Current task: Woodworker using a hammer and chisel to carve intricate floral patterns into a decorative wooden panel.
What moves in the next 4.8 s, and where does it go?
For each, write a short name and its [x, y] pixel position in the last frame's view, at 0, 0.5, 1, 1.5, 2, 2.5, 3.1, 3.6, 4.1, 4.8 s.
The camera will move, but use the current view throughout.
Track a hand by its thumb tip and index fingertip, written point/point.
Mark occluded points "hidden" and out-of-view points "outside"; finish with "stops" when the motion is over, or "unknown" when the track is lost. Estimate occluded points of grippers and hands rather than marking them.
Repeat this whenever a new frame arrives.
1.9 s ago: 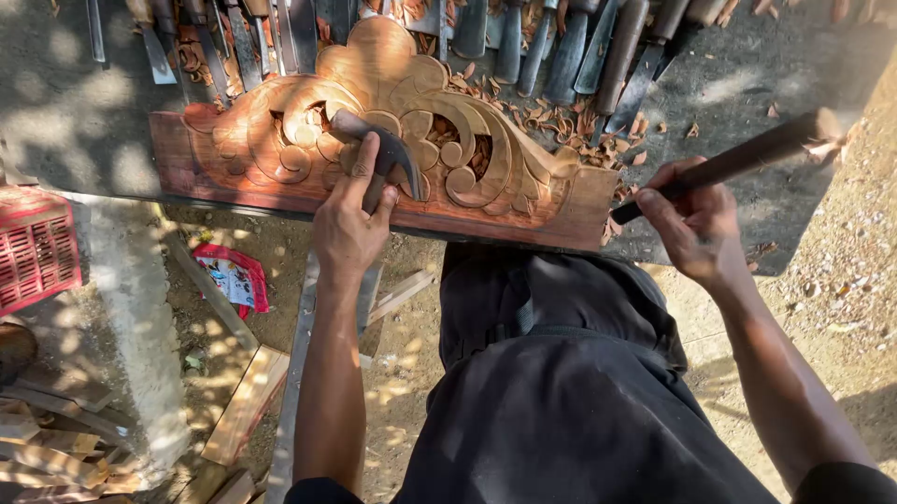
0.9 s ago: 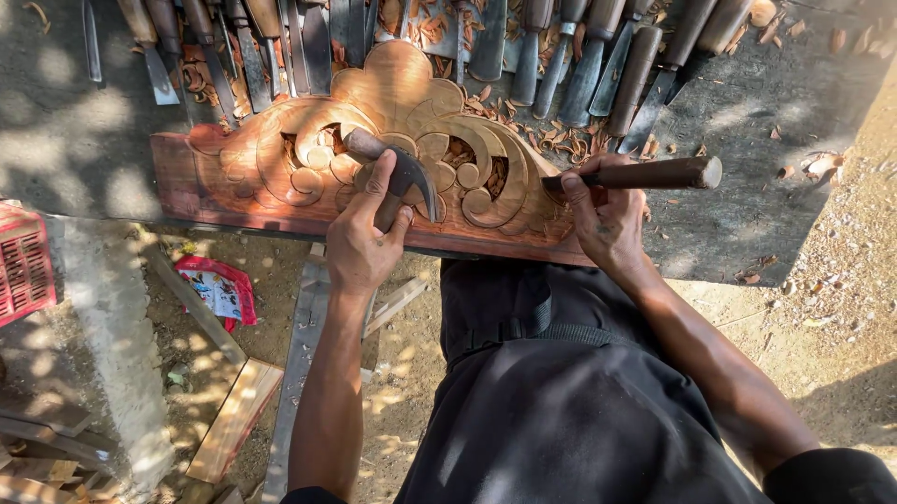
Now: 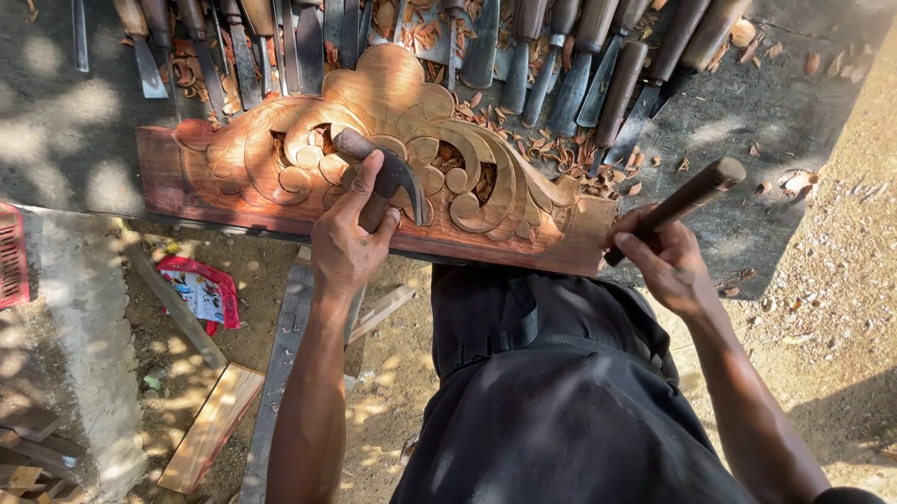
claw hammer: [385, 175] [393, 183] [385, 184] [331, 184] [310, 180] [325, 176] [388, 225] [363, 301] [422, 302] [423, 310]
chisel with dark brown handle: [662, 214] [693, 168] [637, 110] [450, 8] outside stops
gouge with light brown handle: [619, 38] [619, 38] [619, 38] [619, 38] [619, 38] [612, 54] [700, 134] [456, 301] [459, 235] [463, 235]
left hand: [397, 210]/[375, 150] [404, 214]/[382, 154] [395, 219]/[378, 158] [344, 222]/[321, 160] [327, 213]/[295, 147] [342, 207]/[309, 141] [417, 237]/[373, 155] [412, 302]/[388, 286] [476, 315]/[450, 303] [478, 319]/[450, 301]
right hand: [623, 238]/[622, 233] [671, 186]/[672, 155] [631, 112]/[631, 118] [425, 12]/outside [547, 75]/[559, 59] [578, 36]/[577, 45] [807, 183]/[743, 121] [552, 341]/[519, 291] [520, 265]/[534, 232] [525, 259]/[540, 229]

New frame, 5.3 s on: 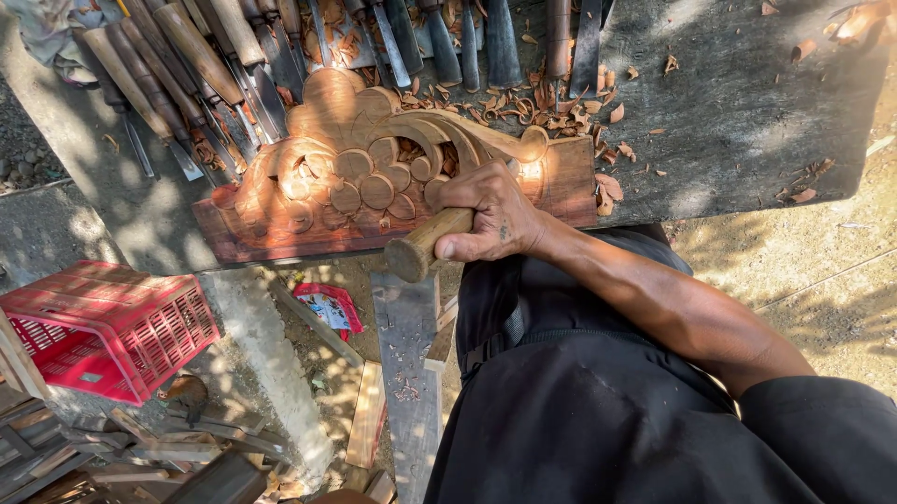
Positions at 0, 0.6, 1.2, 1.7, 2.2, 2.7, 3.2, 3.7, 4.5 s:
claw hammer: [310, 350] [292, 359] [430, 311] [425, 304] [329, 349] [198, 411] [286, 229] [292, 180] [522, 287]
gouge with light brown handle: [446, 228] [464, 243] [461, 238] [465, 234] [444, 213] [447, 216] [673, 158] [685, 192] hidden
left hand: [270, 437]/[240, 416] [380, 333]/[346, 341] [419, 345]/[386, 343] [447, 321]/[421, 301] unknown
right hand: [438, 254]/[443, 216] [457, 287]/[475, 244] [453, 259]/[462, 235] [459, 254]/[466, 229] [444, 215]/[451, 197] [455, 209]/[464, 203] [672, 209]/[603, 192] [570, 212]/[607, 182] [589, 180]/[612, 158]

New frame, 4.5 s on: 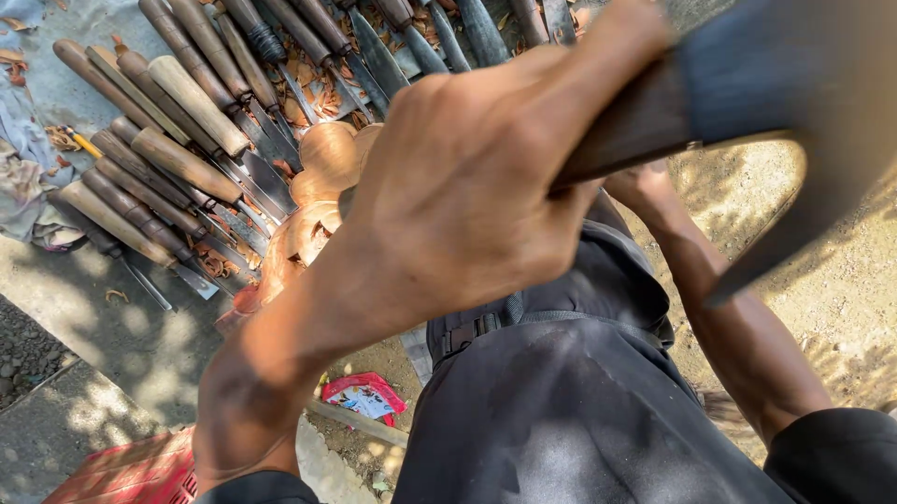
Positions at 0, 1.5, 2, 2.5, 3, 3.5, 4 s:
claw hammer: [687, 98] [682, 24] [690, 27] [699, 31] [496, 87] [644, 95] [745, 114]
gouge with light brown handle: hidden hidden hidden [667, 112] [666, 148] [665, 192] [664, 248]
left hand: [615, 170]/[656, 38] outside unknown
right hand: [587, 138]/[597, 112] [565, 181]/[571, 149] [571, 167]/[577, 130] [583, 181]/[588, 142] [547, 224]/[547, 185] [532, 274]/[530, 240] [531, 304]/[528, 273]

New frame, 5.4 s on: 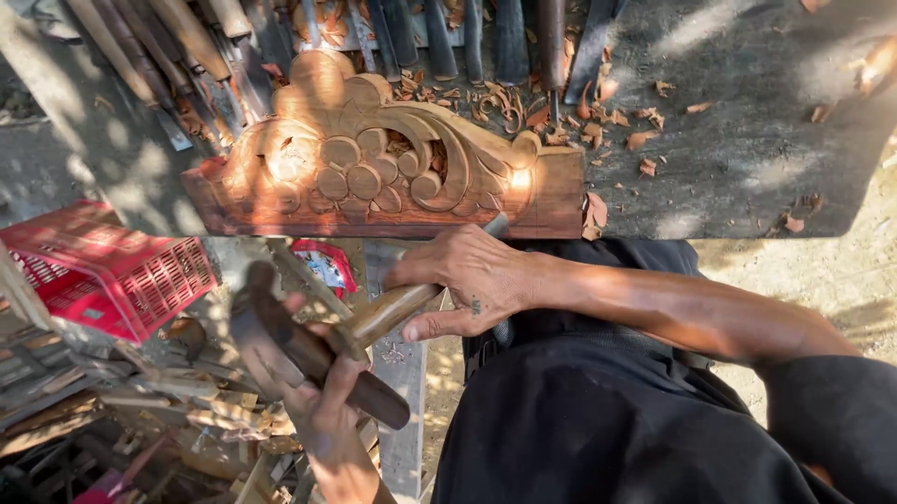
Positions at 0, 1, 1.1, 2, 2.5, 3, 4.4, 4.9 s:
claw hammer: [301, 357] [373, 443] [439, 366] [333, 356] [335, 383] [259, 488] [316, 306] [329, 253]
gouge with light brown handle: [413, 297] [462, 279] [463, 279] [487, 307] [451, 275] [451, 274] [532, 277] [612, 192]
left hand: [355, 352]/[288, 304] [414, 426]/[386, 425] [451, 380]/[419, 391] [377, 362]/[366, 361] [382, 373]/[367, 376] [374, 417]/[339, 428] [367, 324]/[357, 315] [340, 286]/[324, 276]
right hand: [411, 339]/[405, 290] [461, 287]/[455, 263] [464, 276]/[458, 259] [473, 350]/[487, 305] [437, 299]/[446, 265] [441, 285]/[445, 260] [586, 260]/[533, 252] [532, 200]/[557, 183]

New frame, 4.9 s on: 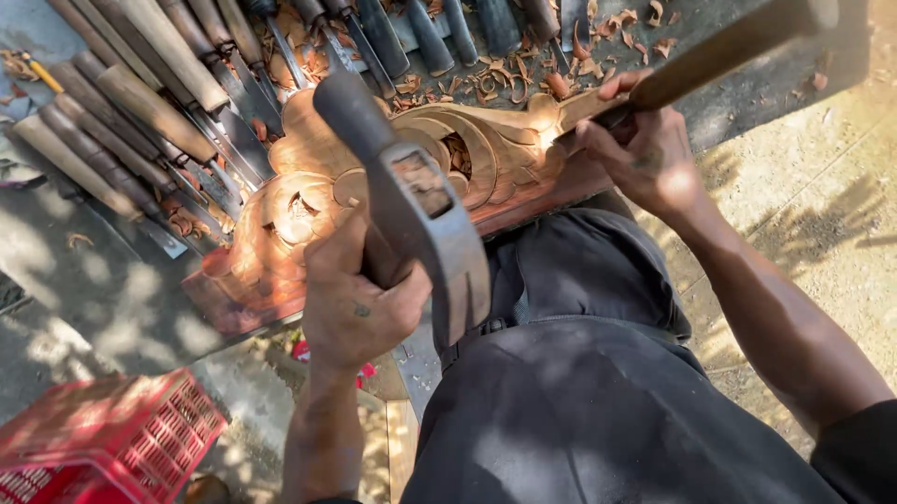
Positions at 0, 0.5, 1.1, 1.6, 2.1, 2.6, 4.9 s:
claw hammer: [406, 210] [518, 164] [337, 144] [511, 66] [544, 53] [524, 59] hidden
gouge with light brown handle: [673, 81] hidden hidden hidden hidden hidden [751, 145]
left hand: [425, 247]/[406, 239] [448, 200]/[441, 130] [625, 239]/[752, 127] [771, 97]/[821, 73] [791, 139]/[842, 107] [751, 110]/[777, 80] unknown
right hand: [585, 128]/[607, 99] [591, 136]/[616, 117] [571, 153]/[595, 133] [565, 163]/[586, 139] [559, 166]/[581, 136] [552, 168]/[573, 133] [558, 184]/[573, 165]

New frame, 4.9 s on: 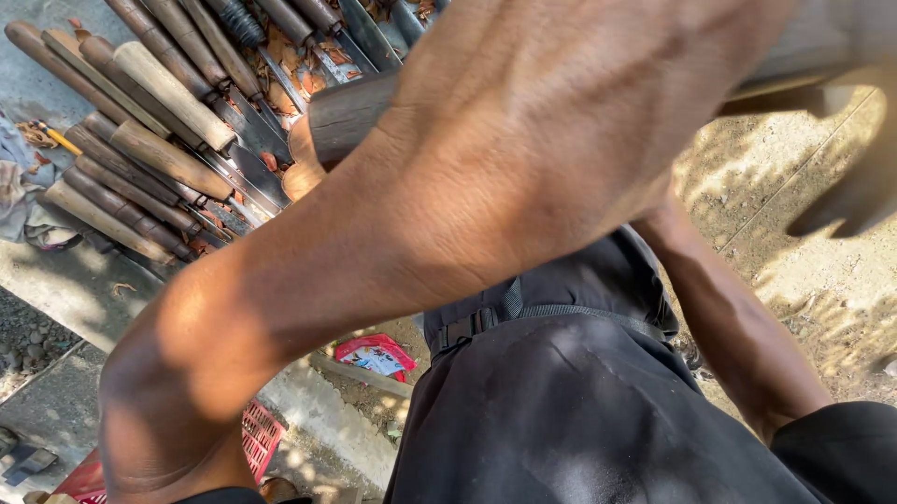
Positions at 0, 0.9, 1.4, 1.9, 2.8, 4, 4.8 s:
claw hammer: hidden [501, 79] [449, 65] [371, 159] [231, 327] [423, 422] [359, 395]
gouge with light brown handle: [778, 101] hidden hidden hidden [412, 210] [469, 241] [516, 235]
right hand: [564, 172]/[577, 150] [550, 222]/[554, 210] [570, 215]/[568, 205] [594, 220]/[588, 213] [464, 223]/[433, 175] [477, 261]/[473, 233] [493, 302]/[478, 203]

